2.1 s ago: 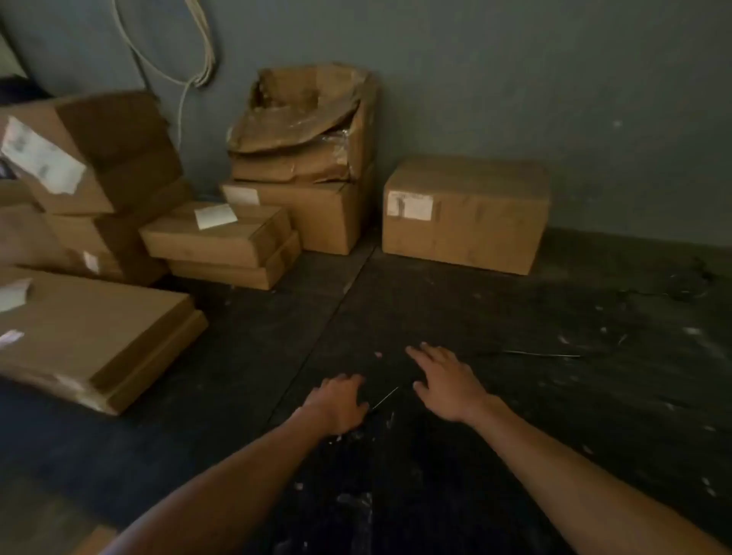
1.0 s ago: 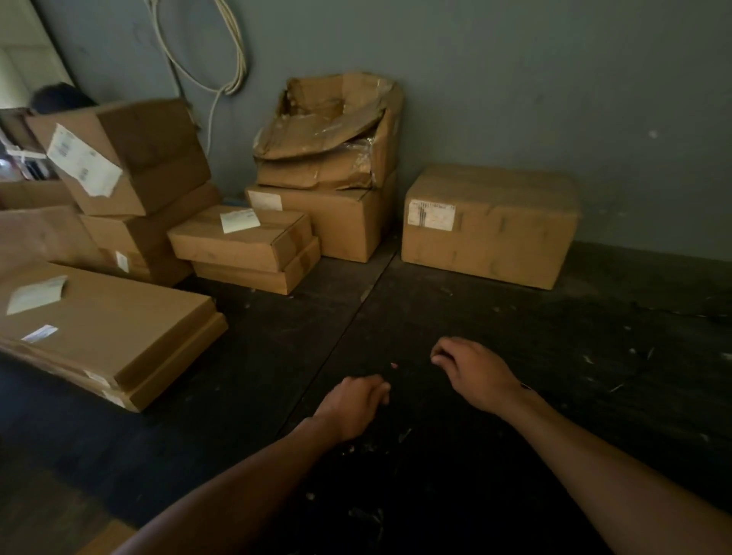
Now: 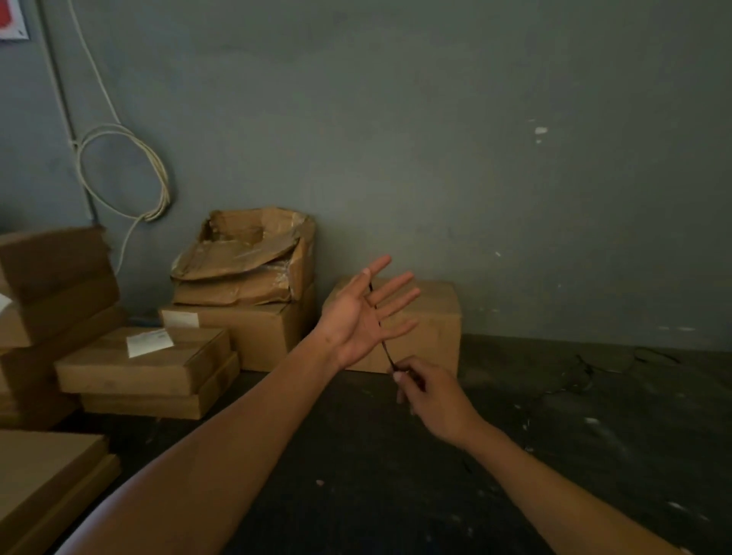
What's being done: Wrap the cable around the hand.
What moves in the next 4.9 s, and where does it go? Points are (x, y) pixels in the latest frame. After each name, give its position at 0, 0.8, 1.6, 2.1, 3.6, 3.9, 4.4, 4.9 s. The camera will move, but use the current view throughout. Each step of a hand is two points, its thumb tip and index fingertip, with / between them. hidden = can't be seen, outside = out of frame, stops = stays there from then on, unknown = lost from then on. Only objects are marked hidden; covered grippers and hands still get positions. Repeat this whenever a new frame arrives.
black cable: (387, 352) (412, 354) (402, 322) (374, 333) (374, 320) (358, 333) (391, 384) (402, 389)
left hand: (373, 270)/(395, 258) (407, 348)/(431, 350) (406, 287)/(436, 270) (378, 299)/(399, 287) (371, 281)/(398, 267) (356, 300)/(376, 288) (396, 359)/(419, 354) (411, 365)/(441, 363)
right hand: (394, 373)/(387, 371) (430, 314)/(430, 315) (427, 378)/(420, 391) (386, 382)/(385, 389) (380, 423)/(364, 429) (379, 404)/(370, 409) (417, 343)/(425, 339) (441, 322)/(437, 325)

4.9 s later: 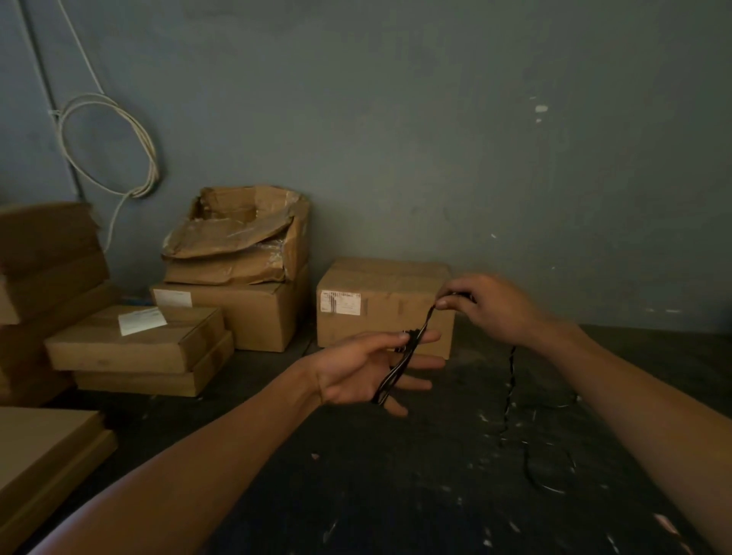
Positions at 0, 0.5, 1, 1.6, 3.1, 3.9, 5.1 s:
black cable: (397, 366) (391, 307) (376, 297) (377, 341) (361, 283) (384, 368) (368, 287)
left hand: (407, 341)/(437, 339) (394, 275)/(431, 265) (376, 265)/(404, 251) (385, 313)/(407, 308) (359, 250)/(384, 236) (392, 347)/(417, 345) (361, 255)/(391, 242)
right hand: (438, 300)/(434, 302) (418, 355)/(405, 368) (370, 379)/(358, 396) (408, 331)/(410, 336) (370, 392)/(353, 382) (409, 304)/(414, 298) (377, 366)/(361, 376)

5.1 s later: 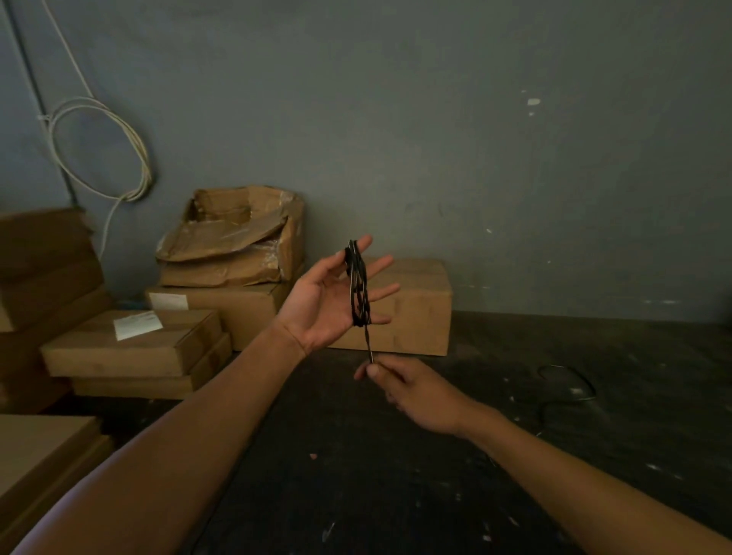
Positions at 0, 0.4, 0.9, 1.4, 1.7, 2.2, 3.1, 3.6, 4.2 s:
black cable: (358, 286) (360, 306) (390, 356) (400, 332) (386, 291) (359, 303) (392, 347) (386, 310) (346, 297)
left hand: (351, 254)/(380, 240) (356, 280)/(379, 268) (396, 331)/(424, 328) (411, 302)/(449, 298) (390, 257)/(426, 245) (359, 273)/(384, 262) (400, 326)/(432, 321) (388, 284)/(427, 274) (342, 268)/(367, 257)
right hand: (369, 365)/(353, 375) (381, 342)/(380, 352) (420, 268)/(419, 270) (436, 288)/(430, 298) (398, 354)/(390, 372) (364, 359)/(360, 380) (422, 274)/(422, 278) (409, 335)/(402, 350) (359, 365)/(349, 381)

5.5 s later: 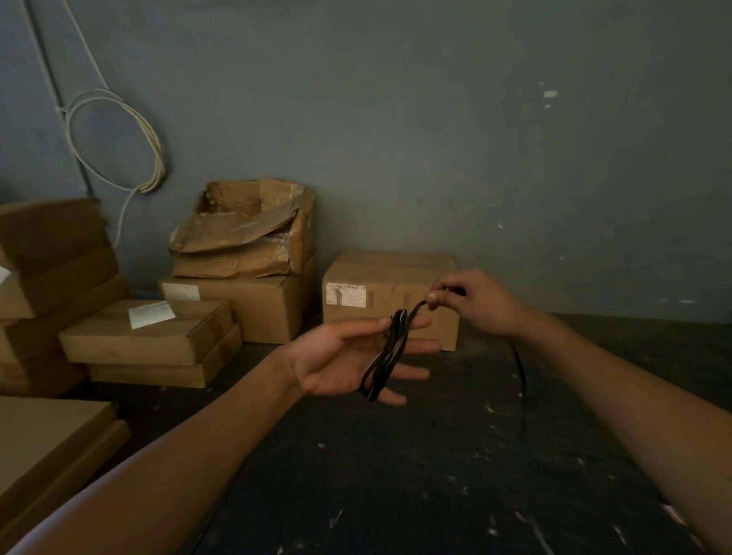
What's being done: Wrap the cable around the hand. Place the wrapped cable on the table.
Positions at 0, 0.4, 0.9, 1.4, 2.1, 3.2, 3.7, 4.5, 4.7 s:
black cable: (387, 355) (381, 303) (356, 304) (364, 344) (387, 381) (382, 308) (394, 344) (408, 363) (404, 373)
left hand: (393, 328)/(429, 325) (378, 274)/(417, 261) (350, 275)/(375, 264) (368, 322)/(387, 316) (391, 359)/(420, 357) (376, 279)/(400, 267) (401, 328)/(418, 341) (415, 348)/(426, 377) (419, 349)/(426, 373)
right hand: (425, 296)/(423, 307) (392, 362)/(391, 380) (367, 378)/(361, 389) (392, 348)/(392, 352) (431, 299)/(428, 304) (383, 391)/(375, 400) (412, 351)/(408, 351) (419, 349)/(421, 328) (427, 341)/(415, 339)

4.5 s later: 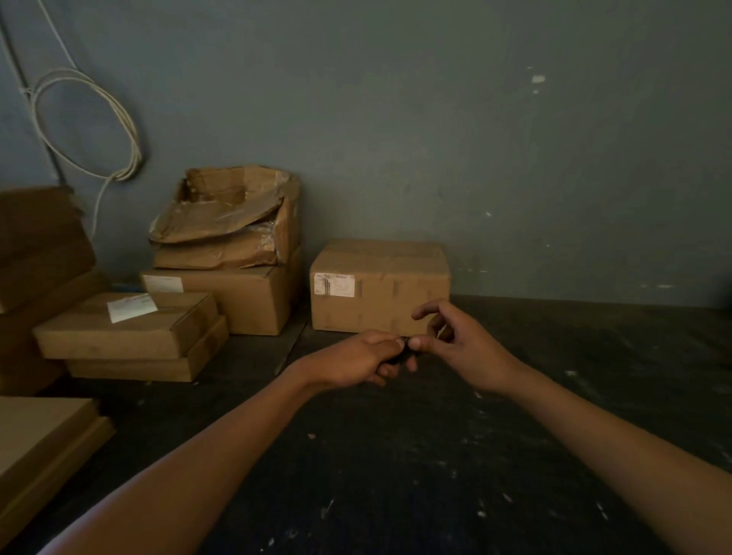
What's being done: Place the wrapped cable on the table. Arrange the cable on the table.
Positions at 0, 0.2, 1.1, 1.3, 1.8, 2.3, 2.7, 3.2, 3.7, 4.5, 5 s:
black cable: (398, 352) (394, 363) (430, 426) (441, 472) (440, 536) (428, 546) (423, 544) (439, 528) (433, 512) (423, 486) (412, 463)
left hand: (405, 337)/(416, 366) (409, 338)/(416, 362) (425, 384)/(427, 398) (436, 426)/(440, 447) (436, 484)/(440, 505) (425, 494)/(432, 511) (416, 491)/(422, 509) (433, 472)/(436, 490) (430, 459)/(437, 475) (418, 438)/(423, 454) (398, 421)/(404, 437)
right hand: (409, 338)/(410, 317) (418, 329)/(405, 329) (437, 373)/(428, 393) (460, 424)/(451, 440) outside outside outside (451, 486)/(441, 477) (447, 479)/(437, 467) (436, 475)/(429, 459) (435, 481)/(419, 464)

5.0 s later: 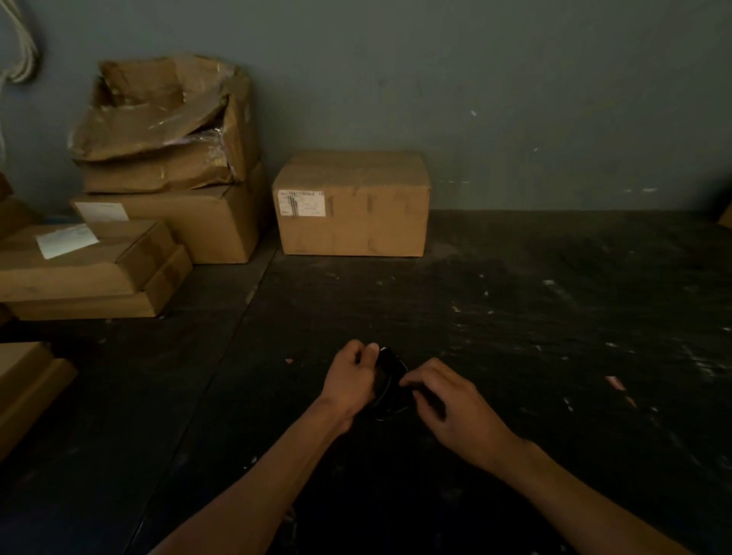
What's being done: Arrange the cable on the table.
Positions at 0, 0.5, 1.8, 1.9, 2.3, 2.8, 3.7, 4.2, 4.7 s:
black cable: (389, 382) (407, 364) (395, 376) (394, 380) (394, 385) (397, 404) (424, 418) (459, 404) (465, 430)
small black twist tie: hidden hidden (398, 373) (398, 374) (397, 376) (415, 379) (447, 384) (499, 397) (494, 464)
left hand: (373, 343)/(380, 358) (394, 333)/(395, 350) (387, 362)/(386, 357) (388, 363)/(393, 369) (387, 369)/(389, 376) (396, 381)/(399, 390) (418, 389)/(417, 386) (432, 398)/(443, 391) (453, 398)/(464, 389)
right hand: (412, 398)/(396, 384) (415, 370)/(414, 363) (401, 382)/(391, 373) (402, 382)/(391, 372) (404, 379)/(408, 369) (406, 394)/(394, 379) (442, 388)/(446, 384) (497, 399)/(496, 386) (564, 510)/(564, 491)

